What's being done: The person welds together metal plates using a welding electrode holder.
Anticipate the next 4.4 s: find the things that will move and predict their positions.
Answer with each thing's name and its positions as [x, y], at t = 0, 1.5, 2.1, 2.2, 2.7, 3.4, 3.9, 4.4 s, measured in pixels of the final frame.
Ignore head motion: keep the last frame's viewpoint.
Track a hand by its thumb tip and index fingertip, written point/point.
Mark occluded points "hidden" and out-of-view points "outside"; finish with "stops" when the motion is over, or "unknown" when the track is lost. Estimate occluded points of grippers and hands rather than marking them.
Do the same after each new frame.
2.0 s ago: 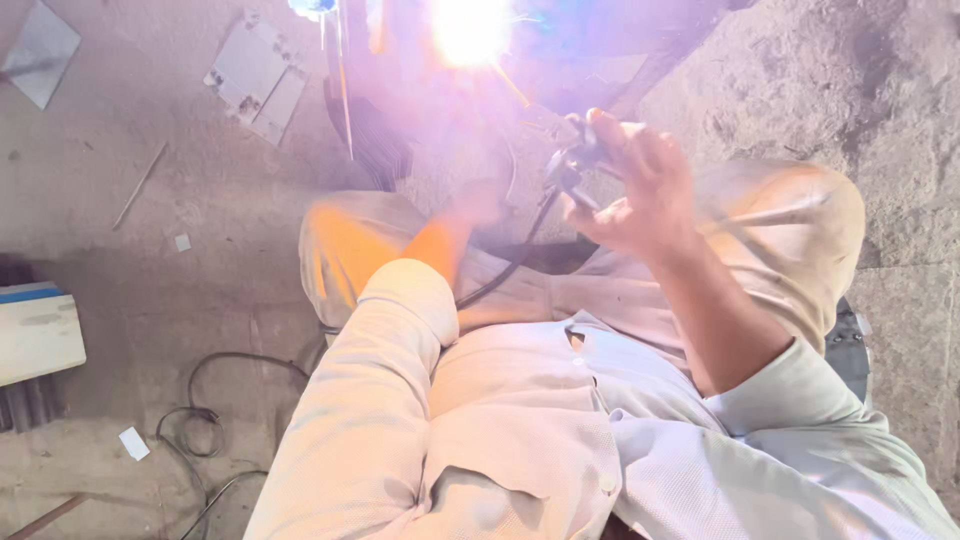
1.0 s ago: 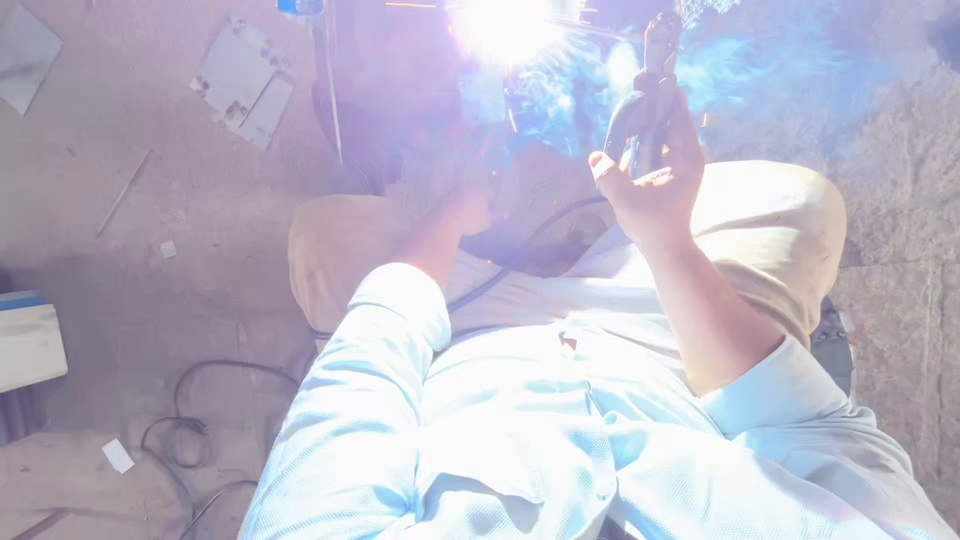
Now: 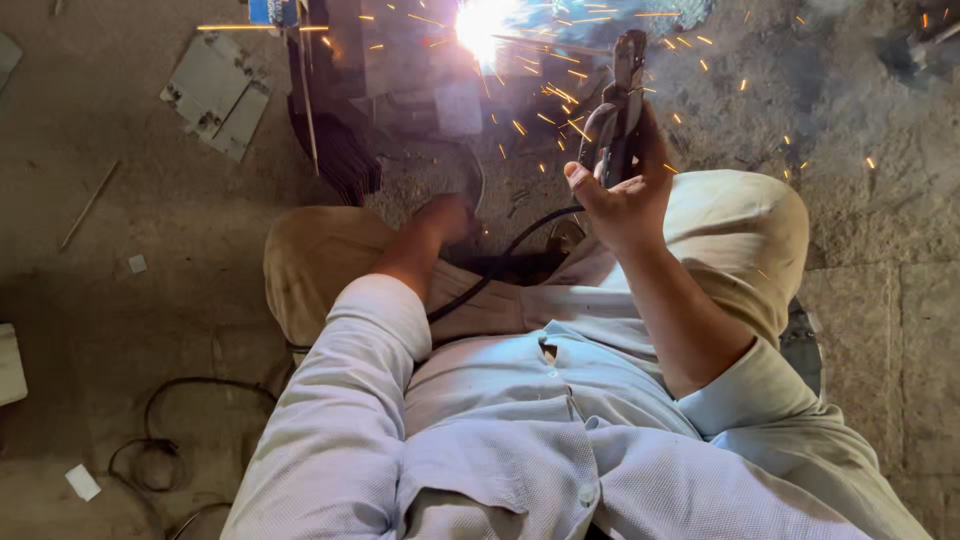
black welding electrode holder: [618, 117] [616, 125] [694, 129] [694, 120] [683, 86] [684, 49] [662, 20] [660, 21]
curved steel plate with welded bracket: [442, 50] [442, 50] [442, 50] outside outside [497, 19] stops
left hand: [482, 227]/[468, 218] [492, 206]/[475, 205] [440, 114]/[485, 130] [433, 103]/[476, 126] [357, 72]/[392, 94] [383, 123]/[393, 133] [406, 144]/[397, 146] [411, 148]/[395, 122]
right hand: [574, 165]/[614, 104] [574, 162]/[618, 108] [692, 115]/[696, 112] [682, 116]/[679, 115] [649, 116]/[688, 75] [647, 76]/[691, 41] [633, 51]/[679, 10] [643, 50]/[678, 14]

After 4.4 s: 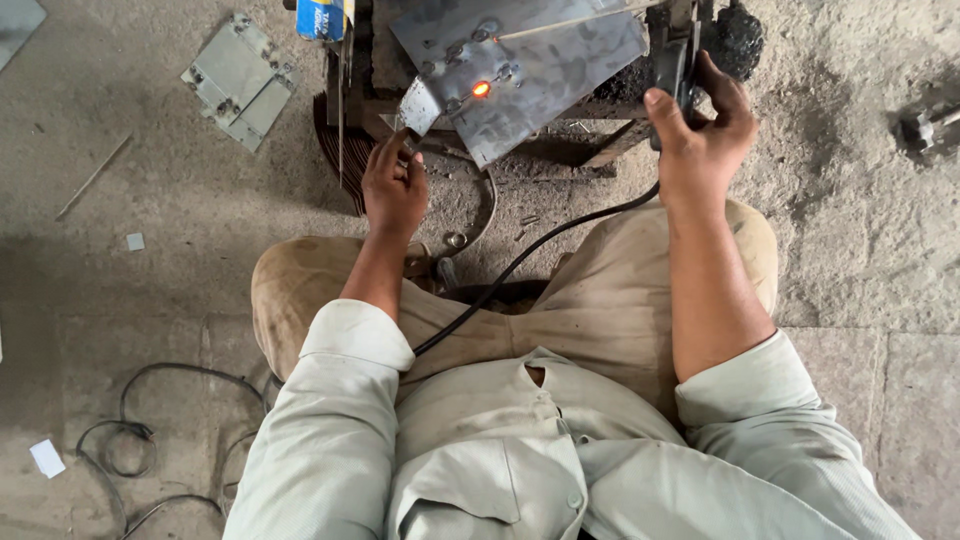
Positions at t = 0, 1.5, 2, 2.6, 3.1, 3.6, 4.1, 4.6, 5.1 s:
black welding electrode holder: [675, 67] [665, 80] [660, 81] [656, 93] [654, 109] [656, 111] [658, 107] [636, 107] [647, 103]
right hand: [656, 94]/[694, 62] [640, 117]/[663, 118] [633, 104]/[671, 54] [623, 114]/[670, 62] [652, 94]/[649, 99] [648, 98]/[658, 79] [662, 97]/[640, 108] [597, 147]/[640, 77] [610, 140]/[645, 86]

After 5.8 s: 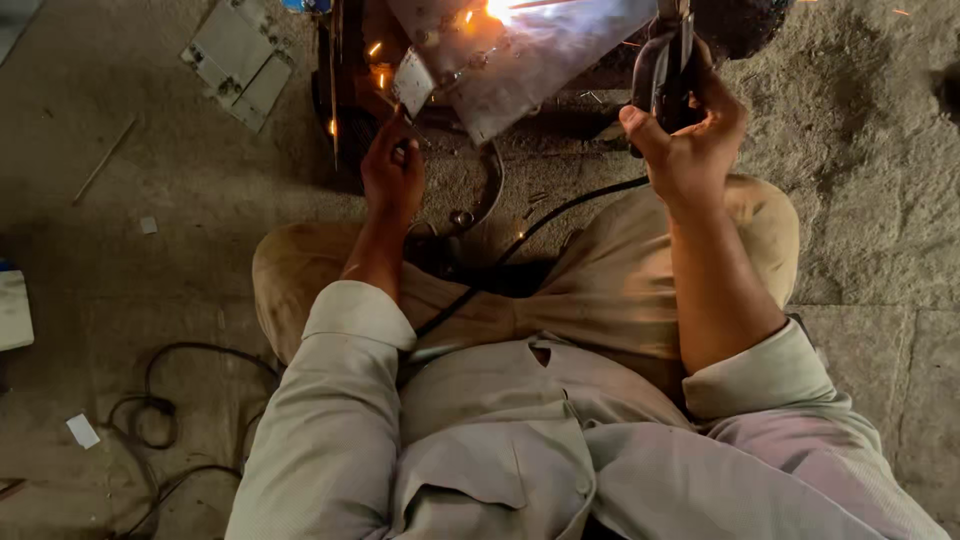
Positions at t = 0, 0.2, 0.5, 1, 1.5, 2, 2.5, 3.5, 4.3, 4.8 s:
black welding electrode holder: [667, 67] [665, 65] [667, 65] [669, 61] [666, 58] [667, 62] [668, 58] [793, 119] [788, 318] [813, 287]
curved steel plate with welded bracket: [513, 45] [512, 44] [511, 43] [514, 40] [513, 36] [514, 40] [515, 34] [507, 23] outside outside
left hand: [412, 143]/[405, 115] [413, 142]/[406, 122] [410, 141]/[408, 120] [410, 143]/[400, 115] [407, 144]/[395, 101] [409, 145]/[396, 105] [407, 140]/[394, 99] [394, 108]/[394, 99] outside outside
right hand: [631, 103]/[663, 39] [634, 104]/[647, 50] [635, 99]/[648, 54] [641, 106]/[662, 47] [642, 101]/[661, 46] [642, 99]/[668, 41] [645, 108]/[658, 60] [868, 100]/[798, 97] [836, 316]/[805, 321] [889, 331]/[888, 337]

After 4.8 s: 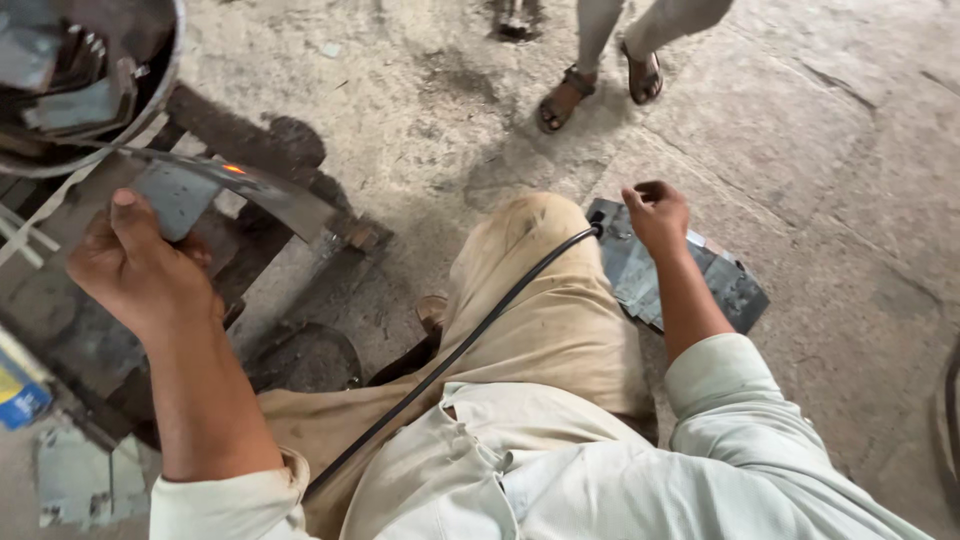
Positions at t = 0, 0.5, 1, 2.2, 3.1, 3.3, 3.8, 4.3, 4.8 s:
curved steel plate with welded bracket: [247, 183] [552, 138] [838, 109] [794, 239] [794, 239] [794, 239] hidden hidden hidden
left hand: [125, 200]/[162, 225] [377, 24]/[399, 77] [507, 43]/[523, 79] [398, 185]/[401, 189] [417, 272]/[378, 244] [380, 271]/[422, 230] [191, 503]/[208, 487] [331, 384]/[334, 389] [343, 383]/[330, 395]
right hand: [624, 189]/[635, 190] [685, 143]/[627, 149] [921, 123]/[883, 145] [685, 187]/[677, 196] [438, 352]/[381, 310] [446, 236]/[422, 175] [425, 259]/[416, 241] [436, 312]/[423, 305] [420, 296]/[410, 288]

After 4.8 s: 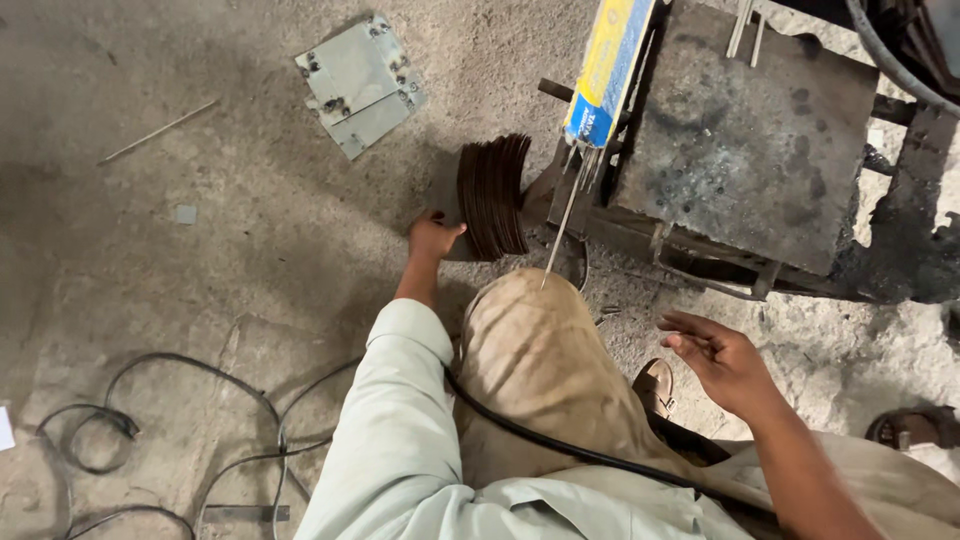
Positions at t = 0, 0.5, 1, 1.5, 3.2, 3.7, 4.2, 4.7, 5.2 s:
plain curved steel plate: hidden [447, 213] [405, 193] [703, 122] [734, 160] [726, 188] [731, 198] stops
small bent steel bracket: hidden hidden hidden hidden [931, 65] [867, 124] [798, 188] [744, 277] [691, 229]
left hand: [465, 226]/[442, 212] [438, 217]/[415, 212] [393, 209]/[387, 208] [573, 152]/[613, 119] [669, 242]/[693, 209] [688, 278]/[701, 236] [723, 301]/[711, 280] [733, 305]/[727, 304] [667, 252]/[662, 237]
right hand: [676, 341]/[667, 317] [690, 349]/[680, 322] [732, 367]/[727, 335] [769, 369]/[765, 333] [884, 91]/[917, 98] unknown

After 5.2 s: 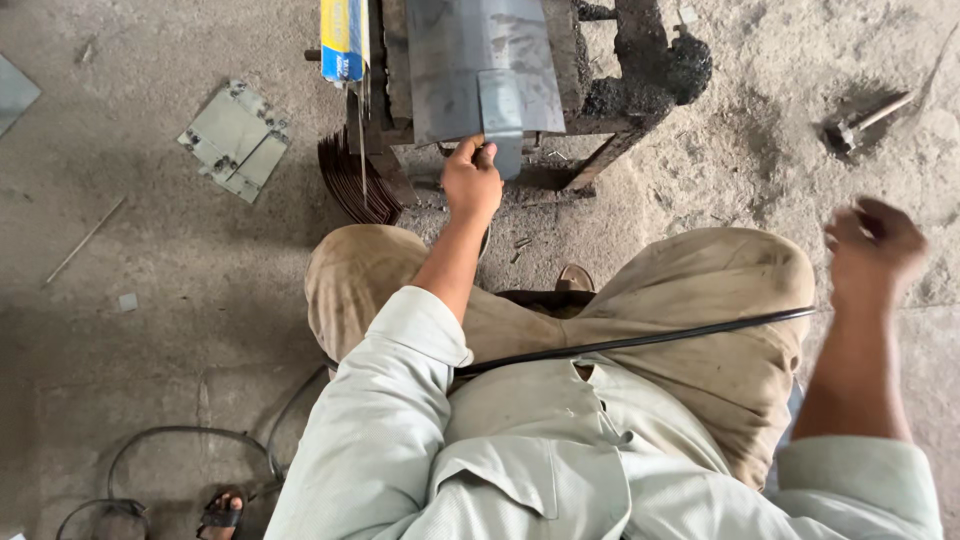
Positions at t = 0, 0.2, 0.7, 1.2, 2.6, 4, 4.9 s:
black welding electrode holder: hidden hidden hidden hidden [678, 141] [623, 167] [624, 153]
right hand: [844, 215]/[859, 202] [862, 274]/[873, 276] [792, 278]/[766, 277] [884, 127]/[897, 108] [638, 172]/[688, 127] [597, 207]/[625, 147] [604, 179]/[636, 144]

